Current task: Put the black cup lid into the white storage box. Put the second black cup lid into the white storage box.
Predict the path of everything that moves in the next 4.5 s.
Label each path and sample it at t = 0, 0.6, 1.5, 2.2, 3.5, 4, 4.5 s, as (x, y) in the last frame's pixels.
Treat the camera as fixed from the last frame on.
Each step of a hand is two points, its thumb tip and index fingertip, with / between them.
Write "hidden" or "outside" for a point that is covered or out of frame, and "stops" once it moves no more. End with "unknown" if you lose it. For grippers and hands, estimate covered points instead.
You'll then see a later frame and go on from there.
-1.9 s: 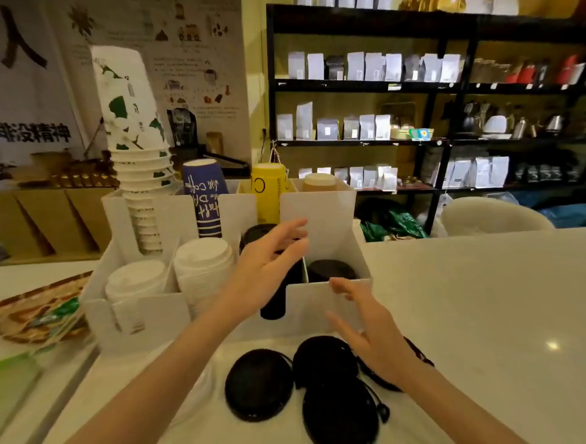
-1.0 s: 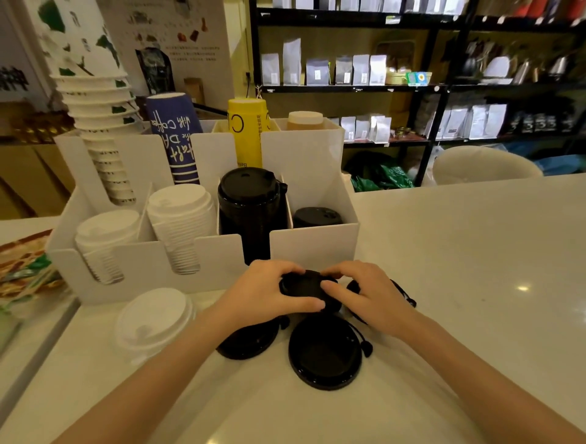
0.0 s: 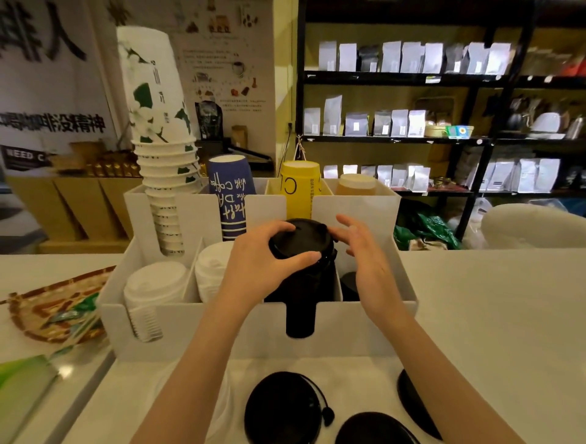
black cup lid: (300, 241) (303, 243) (301, 248) (298, 255) hidden hidden hidden
black cup lid: (283, 410) (283, 410) (283, 410) (283, 410) (304, 260) (305, 236) (299, 242)
left hand: (321, 253)/(301, 223) (319, 255)/(300, 224) (308, 266)/(298, 227) (299, 338)/(288, 285) (330, 288)/(311, 230) (328, 254)/(301, 215) (317, 259)/(299, 223)
right hand: (353, 229)/(327, 215) (345, 235)/(327, 219) (326, 266)/(331, 229) (303, 428)/(298, 370) (339, 267)/(333, 235) (332, 243)/(326, 220) (326, 251)/(324, 230)

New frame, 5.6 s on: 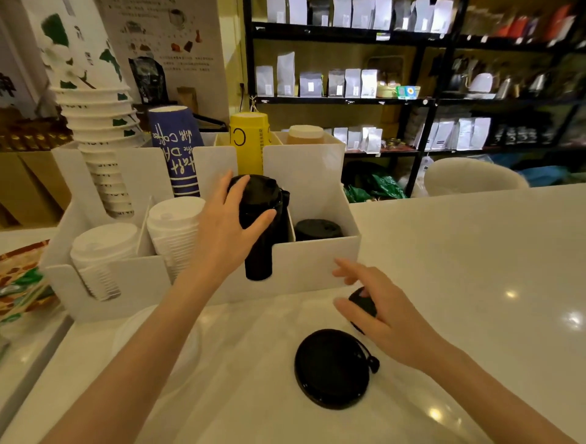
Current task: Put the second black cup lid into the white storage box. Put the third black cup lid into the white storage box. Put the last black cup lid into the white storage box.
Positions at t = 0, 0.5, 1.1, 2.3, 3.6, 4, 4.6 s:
black cup lid: (331, 368) (331, 368) (328, 343) (253, 169) (250, 187) stops
black cup lid: (363, 307) (363, 307) (363, 307) (363, 307) (363, 307) (363, 307) (387, 311)
left hand: (272, 208)/(248, 174) (346, 335)/(338, 270) (353, 391)/(335, 301) (267, 184)/(235, 139) (264, 202)/(240, 167) (332, 218)/(319, 169) (401, 337)/(386, 285)
right hand: (335, 298)/(330, 257) (340, 357)/(334, 315) (347, 336)/(335, 313) (289, 166)/(284, 148) (300, 219)/(311, 171) (376, 294)/(379, 254) (389, 318)/(394, 313)

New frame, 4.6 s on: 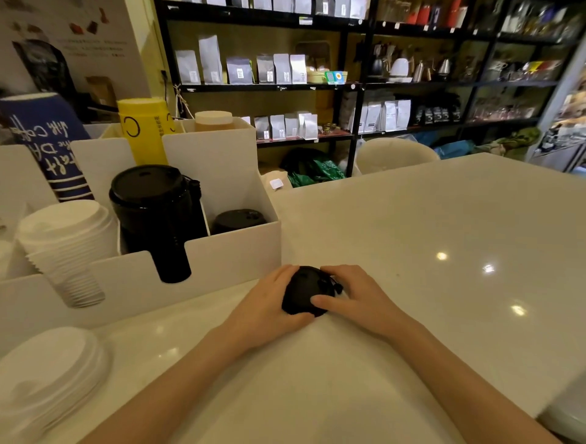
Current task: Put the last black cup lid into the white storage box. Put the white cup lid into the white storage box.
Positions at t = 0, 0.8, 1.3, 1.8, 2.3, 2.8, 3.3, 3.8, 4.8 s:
black cup lid: (308, 291) (242, 201) (149, 153) (145, 174) (145, 177) (150, 181) stops
stack of white cup lids: (48, 377) (48, 377) (48, 377) (48, 377) (48, 377) (48, 377) (48, 377) (18, 388) outside
left hand: (322, 314)/(309, 266) (257, 228)/(244, 170) (162, 177)/(128, 126) (158, 188)/(130, 148) (157, 199)/(132, 161) (148, 198)/(114, 154) outside (76, 424)/(12, 344) outside
right hand: (310, 297)/(318, 292) (262, 204)/(261, 173) (190, 140)/(181, 125) (185, 165)/(177, 154) (183, 167)/(159, 159) (173, 165)/(176, 143) (57, 323)/(39, 301) (56, 346)/(41, 333) outside

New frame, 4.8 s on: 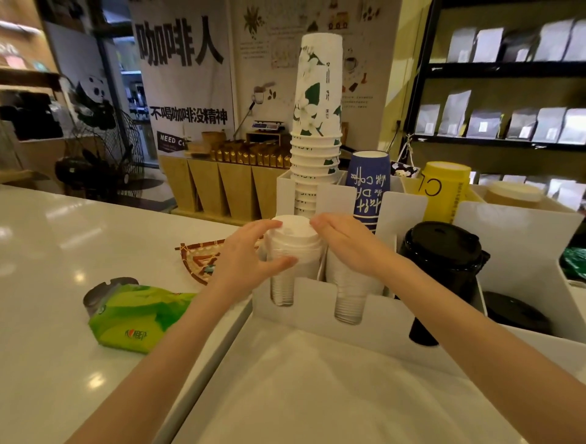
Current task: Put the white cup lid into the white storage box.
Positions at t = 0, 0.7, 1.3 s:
left hand: (298, 257)/(283, 221) (299, 266)/(285, 230) (280, 247)/(284, 238)
right hand: (312, 216)/(304, 226) (307, 225)/(305, 231) (312, 229)/(310, 222)

